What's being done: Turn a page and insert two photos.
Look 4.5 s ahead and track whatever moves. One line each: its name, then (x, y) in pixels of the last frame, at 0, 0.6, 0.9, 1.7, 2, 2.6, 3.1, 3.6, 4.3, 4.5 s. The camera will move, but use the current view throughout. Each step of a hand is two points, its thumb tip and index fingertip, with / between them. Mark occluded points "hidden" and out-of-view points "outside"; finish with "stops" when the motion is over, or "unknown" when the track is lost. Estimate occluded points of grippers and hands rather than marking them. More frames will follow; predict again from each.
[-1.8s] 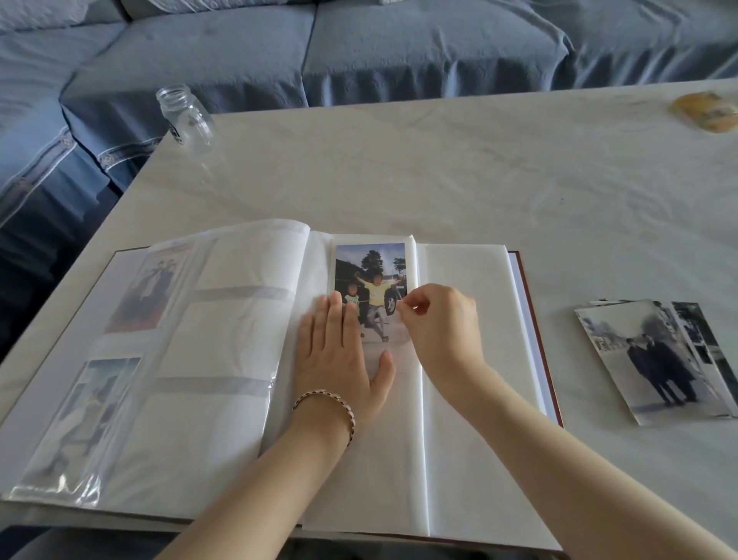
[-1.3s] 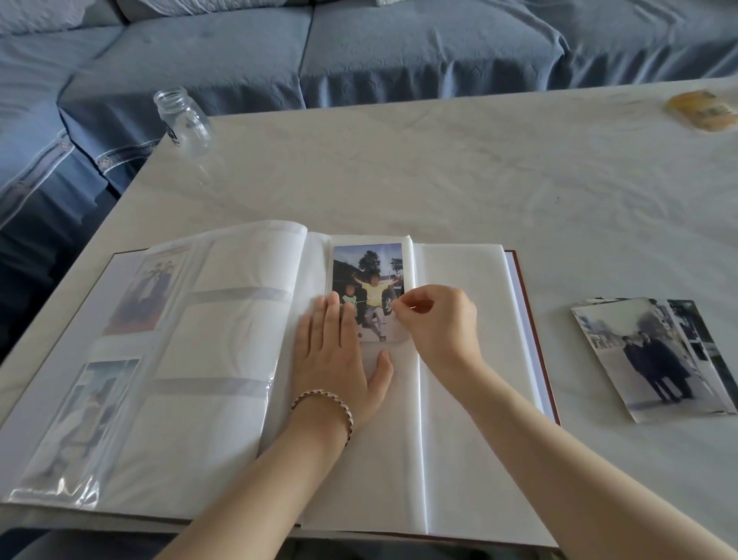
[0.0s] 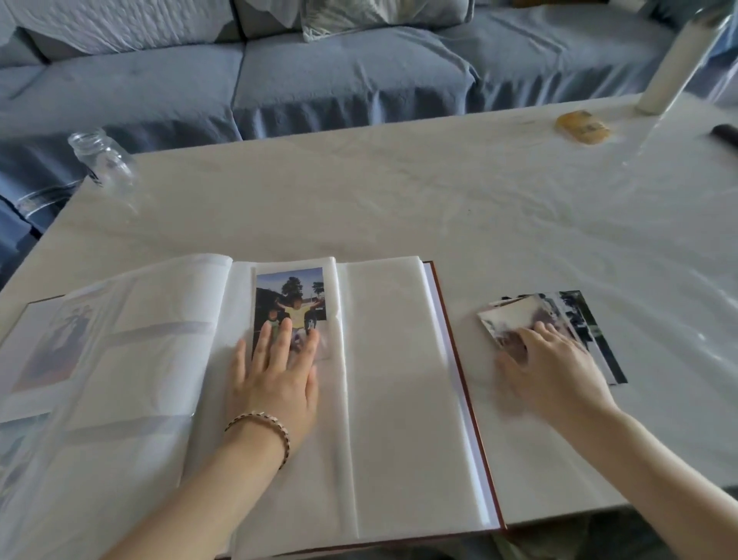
photo of two people in dark coats: (534, 337) (426, 343) (404, 404) (382, 368) (382, 364) (343, 441) (389, 376) (372, 373) (363, 377) (348, 390)
left hand: (304, 372)/(304, 351) (410, 350)/(418, 357) (384, 375)/(383, 363) (291, 387)/(309, 333) (291, 388)/(307, 333) (293, 383)/(313, 342) (323, 408)/(315, 341) (313, 400)/(317, 344) stops
right hand: (497, 346)/(514, 332) (425, 391)/(409, 375) (414, 387)/(421, 398) (407, 364)/(404, 375) (408, 367)/(408, 383) (370, 430)/(376, 446) (413, 376)/(410, 387) (395, 379)/(399, 397) (388, 379)/(393, 395) (374, 390)/(380, 411)

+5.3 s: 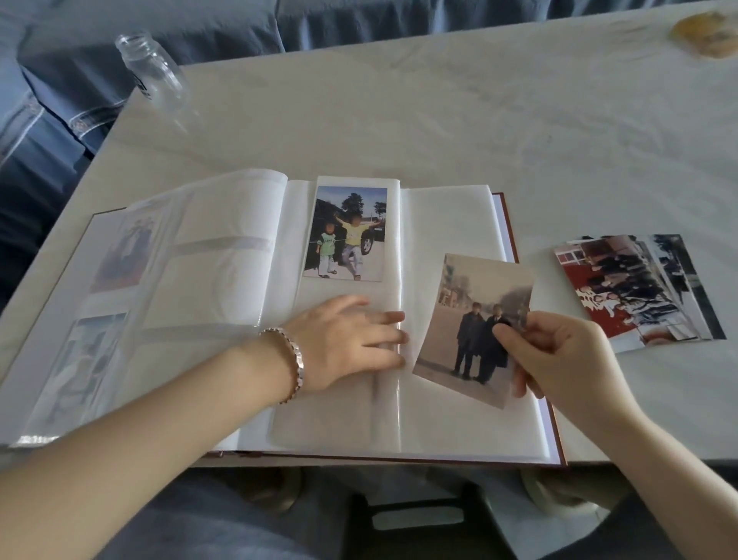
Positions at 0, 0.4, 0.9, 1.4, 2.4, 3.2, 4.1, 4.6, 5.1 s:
photo of two people in dark coats: (475, 329) (472, 334) (470, 327) (408, 383) (331, 374) (345, 364) stops
family group photo with red backdrop: (620, 292) (620, 292) (620, 292) (620, 292) (620, 292) (620, 292) (455, 252) (294, 302) (161, 195)
left hand: (362, 345)/(403, 359) (383, 337)/(380, 350) (369, 328)/(390, 345) (352, 300)/(371, 258) (297, 272)/(323, 273) (367, 282)/(361, 247) (476, 253)/(479, 265) (308, 259)/(284, 274) (178, 231)/(174, 224)
right hand: (491, 325)/(491, 342) (490, 328)/(487, 341) (484, 323)/(481, 332) (421, 373)/(419, 385) (361, 346)/(366, 365) (461, 310)/(454, 307) (487, 275)/(466, 258) (325, 262)/(315, 272) (226, 193)/(208, 200)

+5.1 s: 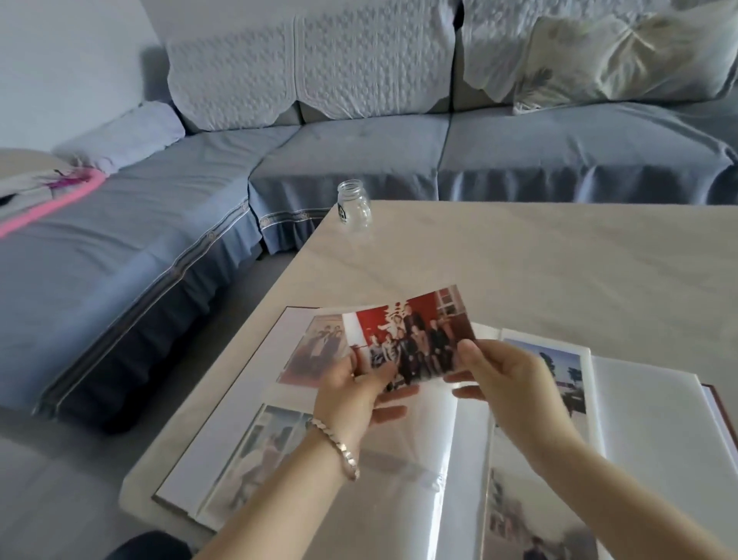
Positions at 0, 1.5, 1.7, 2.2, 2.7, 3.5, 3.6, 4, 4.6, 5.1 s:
family group photo with red backdrop: (411, 339) (379, 342) (382, 340) (391, 334) (404, 335) (403, 334) (402, 334) (408, 329) (406, 337) (406, 337)
left hand: (395, 361)/(391, 353) (342, 333)/(351, 336) (357, 328)/(340, 318) (360, 327)/(349, 318) (360, 330)/(354, 319) (373, 328)/(353, 329) (372, 328)/(354, 329) (370, 308)/(356, 313) (437, 368)/(456, 337) (442, 349)/(451, 335)
right hand: (454, 344)/(442, 349) (409, 394)/(399, 378) (411, 383)/(401, 370) (432, 411)/(443, 347) (434, 409)/(444, 347) (422, 401)/(445, 345) (423, 401)/(446, 345) (422, 402)/(453, 336) (429, 403)/(448, 346) (501, 418)/(483, 400)

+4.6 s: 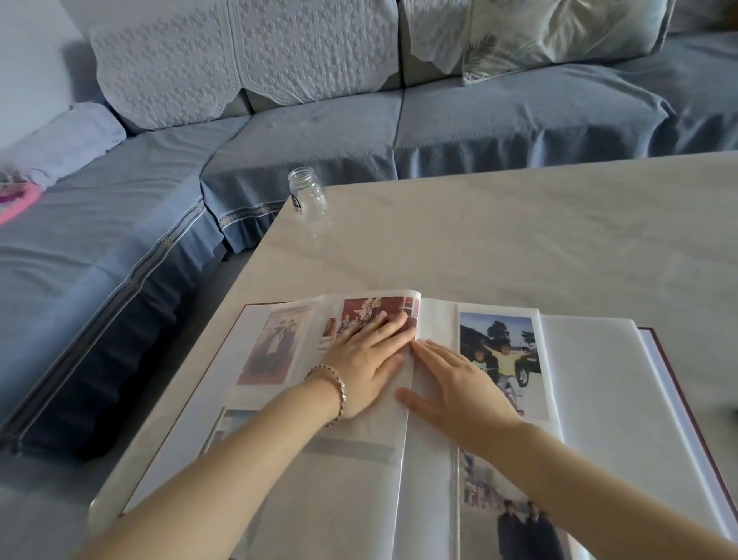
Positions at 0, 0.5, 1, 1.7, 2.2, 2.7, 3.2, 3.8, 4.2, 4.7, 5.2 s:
group photo of children in pink: hidden outside outside outside (590, 454) (344, 366) (231, 373) (235, 385) (276, 402) (321, 403) (333, 401)
left hand: (399, 347)/(415, 315) (401, 329)/(409, 314) (591, 393)/(595, 386) (726, 431)/(688, 443) (529, 387)/(525, 363) (323, 368)/(305, 346) (224, 378)/(174, 338) (222, 394)/(186, 352) (245, 391)/(252, 361) (280, 400)/(294, 386) (291, 391)/(292, 388)
right hand: (391, 384)/(407, 325) (459, 388)/(443, 373) outside (716, 482)/(671, 457) (580, 399)/(572, 414) (428, 352)/(407, 337) (392, 347)/(379, 319) (389, 347)/(376, 322) (386, 345)/(376, 322) (390, 350)/(378, 326) (391, 340)/(375, 324)

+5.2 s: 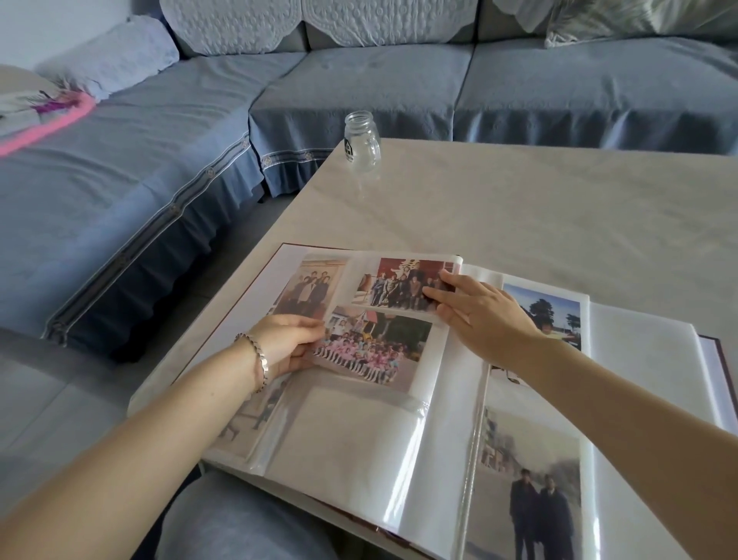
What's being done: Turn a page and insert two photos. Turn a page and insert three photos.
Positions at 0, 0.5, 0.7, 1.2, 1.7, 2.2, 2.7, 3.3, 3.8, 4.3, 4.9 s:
photo of people in a field under blue sky: outside outside outside outside outside outside outside outside outside outside (629, 424)
left hand: (326, 332)/(328, 329) (334, 331)/(322, 314) (329, 323)/(323, 317) (330, 333)/(316, 332) (325, 325)/(317, 329) (321, 320)/(311, 320) (371, 348)/(375, 319) (392, 334)/(382, 315) (593, 386)/(598, 382) (613, 410)/(640, 424) (646, 415)/(644, 435)
right hand: (434, 300)/(419, 282) (437, 292)/(422, 273) (436, 294)/(422, 274) (435, 295)/(422, 275) (434, 295)/(421, 275) (434, 296)/(421, 275) (431, 294)/(419, 274) (444, 306)/(424, 292) outside outside (699, 510)/(662, 470)

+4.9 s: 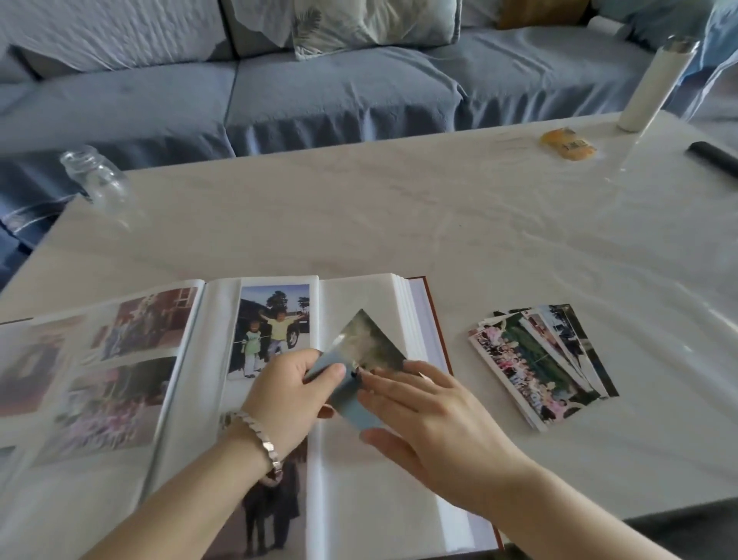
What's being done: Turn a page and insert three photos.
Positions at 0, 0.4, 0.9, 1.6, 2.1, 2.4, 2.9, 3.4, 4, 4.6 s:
photo of people in a field under blue sky: (361, 369) (227, 419) (48, 385) outside outside outside outside (18, 553) (31, 550) (29, 550)
left hand: (341, 363)/(345, 379) (259, 367)/(246, 369) (94, 401)/(74, 375) outside outside outside outside outside outside outside
right hand: (361, 423)/(355, 401) (283, 360)/(271, 357) (176, 348)/(155, 362) (131, 373)/(131, 342) (130, 372)/(129, 343) stops

